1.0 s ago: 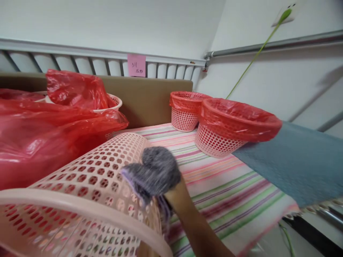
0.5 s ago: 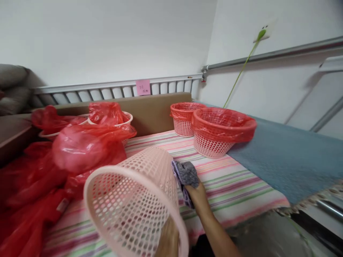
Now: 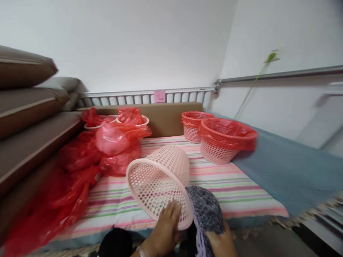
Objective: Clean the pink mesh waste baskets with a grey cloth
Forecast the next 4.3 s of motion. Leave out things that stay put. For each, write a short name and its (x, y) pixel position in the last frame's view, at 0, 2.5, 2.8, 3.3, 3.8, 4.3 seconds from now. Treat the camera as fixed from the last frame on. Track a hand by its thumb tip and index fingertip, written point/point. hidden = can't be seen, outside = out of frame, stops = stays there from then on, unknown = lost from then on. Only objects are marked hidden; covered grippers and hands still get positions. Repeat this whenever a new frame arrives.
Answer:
pink mesh waste basket: (161, 182) (157, 213) (145, 205) (133, 211) (128, 228) (132, 225)
grey knitted cloth: (205, 213) (179, 197) (227, 196) (180, 212) (165, 200) (175, 186)
left hand: (173, 240)/(179, 206) (137, 236)/(135, 217) (108, 212)/(111, 203) (90, 217)/(88, 207) (139, 201)/(134, 177) (140, 192)/(138, 170)
right hand: (203, 218)/(202, 208) (188, 208)/(186, 188) (226, 202)/(227, 188) (193, 222)/(189, 200) (173, 208)/(169, 186) (189, 200)/(184, 179)

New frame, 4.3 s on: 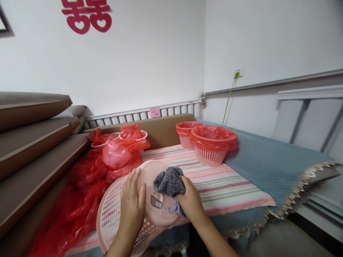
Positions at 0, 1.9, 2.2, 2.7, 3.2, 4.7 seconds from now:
pink mesh waste basket: (138, 207) (140, 205) (140, 206) (143, 200) hidden (141, 199)
grey knitted cloth: (170, 183) (160, 205) (172, 200) (164, 159) (150, 176) (168, 187)
left hand: (142, 185)/(140, 171) (150, 185)/(149, 171) (152, 186)/(153, 171) (155, 172)/(155, 162) unknown
right hand: (181, 192)/(176, 177) (172, 210)/(164, 197) (180, 206)/(173, 192) (171, 167)/(169, 158) (160, 184)/(155, 171) (171, 192)/(168, 179)

